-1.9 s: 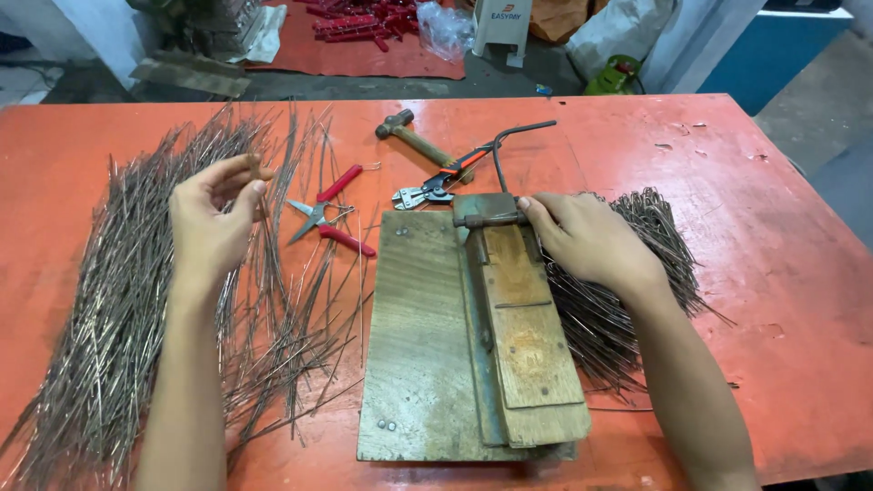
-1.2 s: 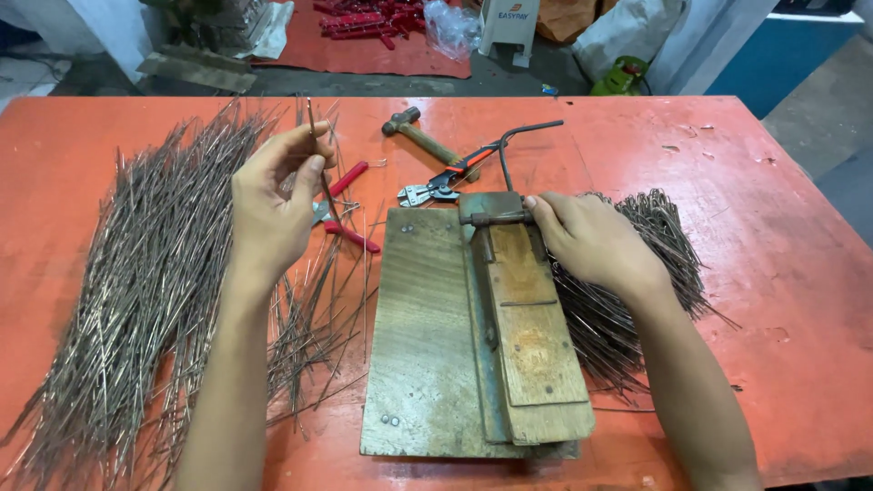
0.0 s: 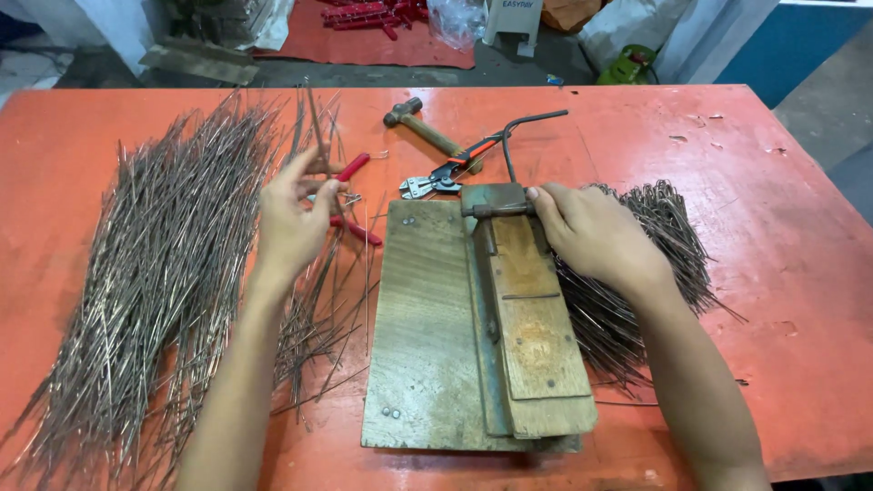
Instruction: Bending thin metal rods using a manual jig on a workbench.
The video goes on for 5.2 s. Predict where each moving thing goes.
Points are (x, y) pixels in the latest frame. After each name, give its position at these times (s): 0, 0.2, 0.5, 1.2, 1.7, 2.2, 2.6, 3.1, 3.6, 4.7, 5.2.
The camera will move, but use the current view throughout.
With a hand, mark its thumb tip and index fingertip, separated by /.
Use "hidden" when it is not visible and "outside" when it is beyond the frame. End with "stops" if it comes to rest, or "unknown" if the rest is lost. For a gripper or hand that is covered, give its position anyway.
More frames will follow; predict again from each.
small bunch of thin metal rods: (325, 161) (327, 219) (351, 247) (358, 245) (365, 250) (354, 230) (344, 180) (349, 182) (357, 192) (358, 190) (330, 181)
left hand: (336, 184)/(332, 142) (330, 236)/(327, 215) (362, 251)/(359, 235) (364, 252)/(362, 235) (379, 258)/(364, 241) (366, 237)/(353, 217) (354, 192)/(346, 170) (356, 192)/(348, 168) (366, 197)/(353, 173) (366, 202)/(358, 178) (343, 191)/(330, 167)

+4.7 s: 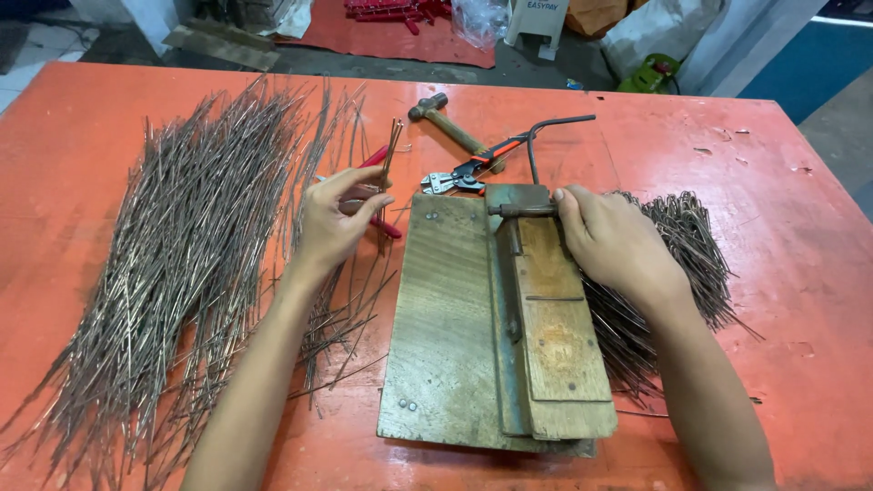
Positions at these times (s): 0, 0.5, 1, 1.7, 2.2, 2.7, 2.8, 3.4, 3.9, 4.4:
small bunch of thin metal rods: (385, 181) (357, 170) (362, 169) (369, 176) (467, 84) (520, 162) (530, 179) (543, 201) stops
bent metal jig lever: (531, 147) (531, 147) (531, 147) (531, 147) (531, 147) (531, 147) (531, 147) (531, 147) (536, 149) (540, 128)
left hand: (392, 194)/(386, 169) (370, 182)/(359, 157) (375, 182)/(365, 163) (383, 185)/(373, 169) (465, 91)/(445, 69) (514, 153)/(502, 141) (530, 170)/(518, 157) (541, 201)/(534, 184) (549, 206)/(542, 176) (543, 202)/(533, 174)
right hand: (558, 195)/(557, 215) (560, 194)/(557, 217) (561, 195)/(558, 217) (559, 193)/(557, 215) (575, 191)/(591, 225) (591, 191)/(582, 203) (590, 186)/(586, 203) (574, 185)/(568, 234) (537, 181)/(567, 212) (538, 188)/(549, 194)

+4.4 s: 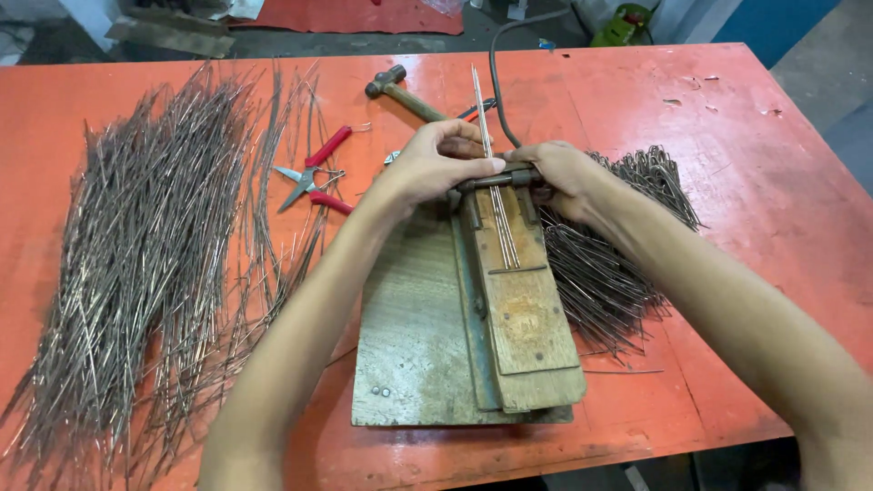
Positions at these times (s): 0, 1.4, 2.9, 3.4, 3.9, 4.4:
small bunch of thin metal rods: (491, 169) (502, 233) stops
bent metal jig lever: (496, 93) (539, 40) (631, 335) (643, 301) (547, 2) (502, 57)
left hand: (500, 170)/(489, 142) (451, 199)/(468, 196) (456, 198)/(467, 204) (456, 198)/(465, 204) (454, 198)/(467, 196) (457, 196)/(477, 188)
right hand: (498, 156)/(510, 162) (528, 161)/(519, 124) (538, 185)/(544, 198) (552, 191)/(545, 185) (549, 93)/(527, 114) (519, 128)/(513, 150)

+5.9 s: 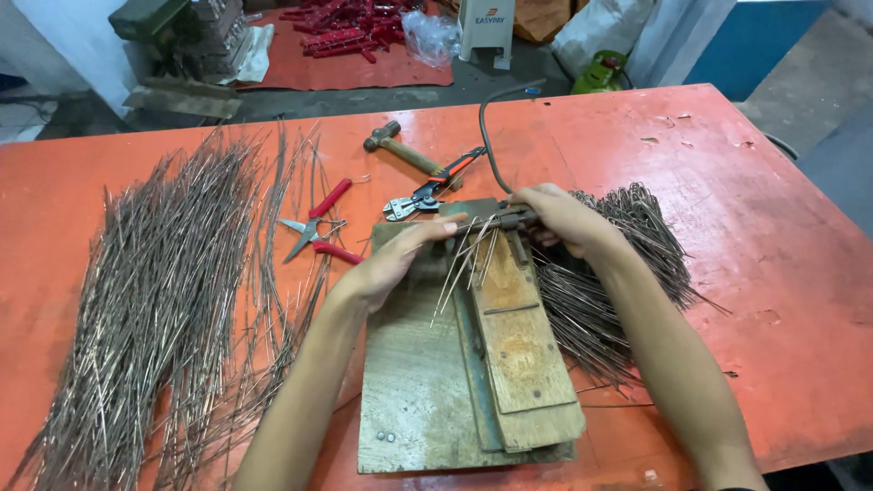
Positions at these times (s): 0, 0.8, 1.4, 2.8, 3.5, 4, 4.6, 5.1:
small bunch of thin metal rods: (471, 256) (474, 255) (480, 250) (506, 157) (581, 257) (568, 263) (567, 271) hidden
bent metal jig lever: (486, 139) (487, 134) (484, 164) stops
left hand: (452, 226)/(468, 215) (479, 276)/(465, 242) (468, 271)/(471, 243) (426, 218)/(428, 194) (433, 225)/(429, 202) (438, 235)/(432, 200) (444, 242)/(439, 204) (331, 252)/(301, 227)
right hand: (506, 199)/(510, 211) (511, 195)/(513, 205) (513, 202)/(518, 217) (540, 132)/(531, 120) (575, 271)/(560, 252) (561, 274)/(543, 248) (555, 279)/(537, 245) (554, 211)/(529, 214)

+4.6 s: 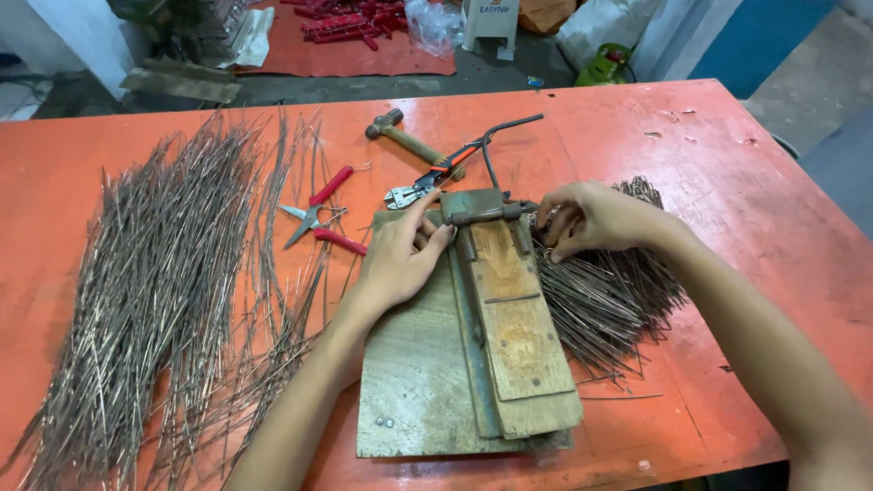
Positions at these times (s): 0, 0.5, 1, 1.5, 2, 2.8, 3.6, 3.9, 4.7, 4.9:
small bunch of thin metal rods: hidden hidden hidden hidden (263, 274) (261, 271) (269, 265) (265, 261) (327, 198) (339, 206)
red-handled snips: (315, 218) (315, 218) (315, 218) (305, 218) (300, 216) (296, 218) (304, 218) stops
left hand: (446, 230)/(442, 192) (332, 238)/(302, 212) (316, 284)/(263, 240) (268, 281)/(254, 247) (257, 281)/(251, 254) (266, 269)/(261, 259) (282, 262)/(277, 256) (272, 262)/(266, 245) (332, 185)/(324, 162) (342, 195)/(337, 171)
right hand: (556, 270)/(539, 236) (558, 200)/(532, 203) (542, 214)/(534, 213) (537, 219)/(534, 213) (535, 222)/(535, 210) (527, 223)/(529, 208) (526, 222)/(523, 206) stops

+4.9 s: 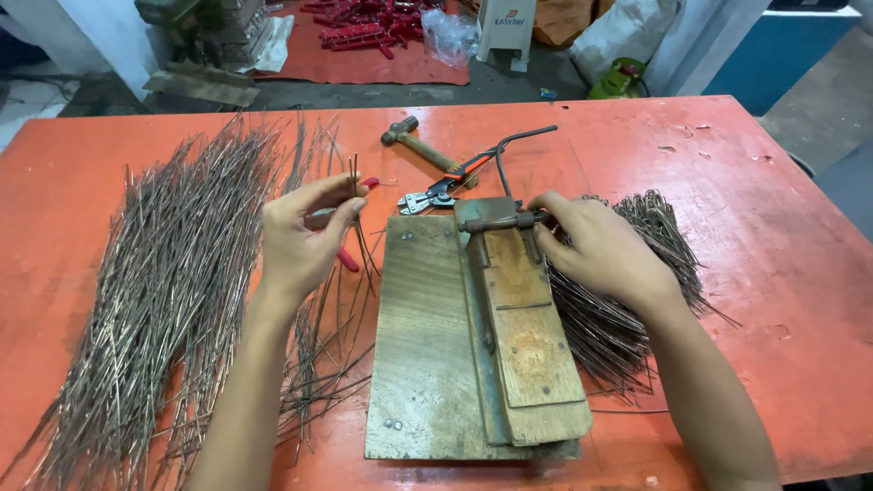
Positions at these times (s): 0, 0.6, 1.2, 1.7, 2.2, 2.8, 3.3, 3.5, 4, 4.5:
small bunch of thin metal rods: (357, 211) (361, 217) (318, 260) (312, 289) (292, 303) (280, 305) (306, 190) (339, 178) (363, 204) (371, 208)
left hand: (360, 201)/(357, 177) (368, 213)/(365, 179) (326, 268)/(322, 243) (310, 295)/(312, 279) (292, 311)/(299, 301) (282, 328)/(290, 317) (308, 196)/(314, 180) (341, 181)/(344, 164) (367, 203)/(367, 187) (372, 213)/(375, 191)

